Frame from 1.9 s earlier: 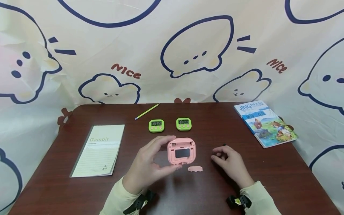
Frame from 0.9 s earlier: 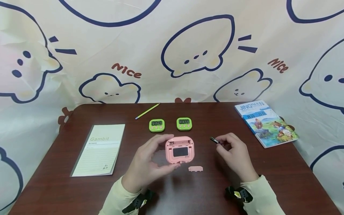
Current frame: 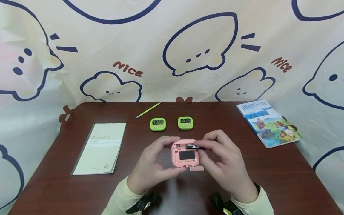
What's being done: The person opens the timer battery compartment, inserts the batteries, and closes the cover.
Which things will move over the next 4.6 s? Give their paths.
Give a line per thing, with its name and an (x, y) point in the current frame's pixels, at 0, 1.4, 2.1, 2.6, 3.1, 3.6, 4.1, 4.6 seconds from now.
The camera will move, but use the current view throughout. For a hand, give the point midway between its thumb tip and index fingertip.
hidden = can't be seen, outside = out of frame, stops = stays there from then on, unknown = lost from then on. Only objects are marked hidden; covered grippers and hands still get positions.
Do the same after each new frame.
pink digital timer: (185, 153) (190, 158) (190, 156) (191, 157) (191, 159) stops
left hand: (180, 154) (183, 159) stops
right hand: (194, 149) (195, 147) (196, 147) (196, 146) (205, 141) (197, 158) (192, 164) (192, 155)

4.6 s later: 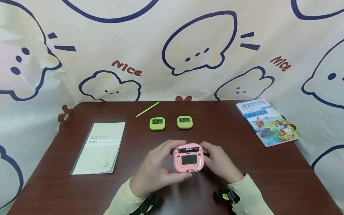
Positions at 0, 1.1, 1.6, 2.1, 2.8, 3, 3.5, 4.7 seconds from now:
pink digital timer: (189, 158) (190, 161) (190, 161) (183, 156) (183, 156) (184, 154) (184, 151) (185, 148)
pink battery cover: hidden (189, 145) (190, 152) (183, 148) (183, 147) (183, 145) (185, 141) hidden
left hand: (186, 158) (187, 160) (187, 161) (181, 157) (180, 157) (180, 155) (179, 153) (175, 150)
right hand: (191, 154) (193, 145) (190, 151) (182, 158) (183, 157) (183, 156) (183, 151) (187, 149)

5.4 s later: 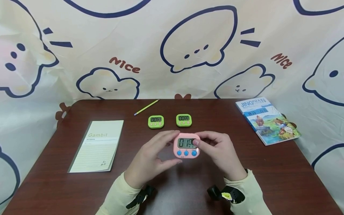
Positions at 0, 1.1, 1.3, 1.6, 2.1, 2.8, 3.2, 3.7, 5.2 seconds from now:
pink digital timer: (187, 146) (182, 146) (182, 146) (185, 142) (194, 137) (208, 125) (210, 121) stops
left hand: (177, 148) (174, 146) (174, 147) (177, 144) (187, 137) (199, 126) (202, 121) stops
right hand: (190, 138) (181, 146) (182, 146) (185, 143) (194, 137) (208, 125) (210, 121) stops

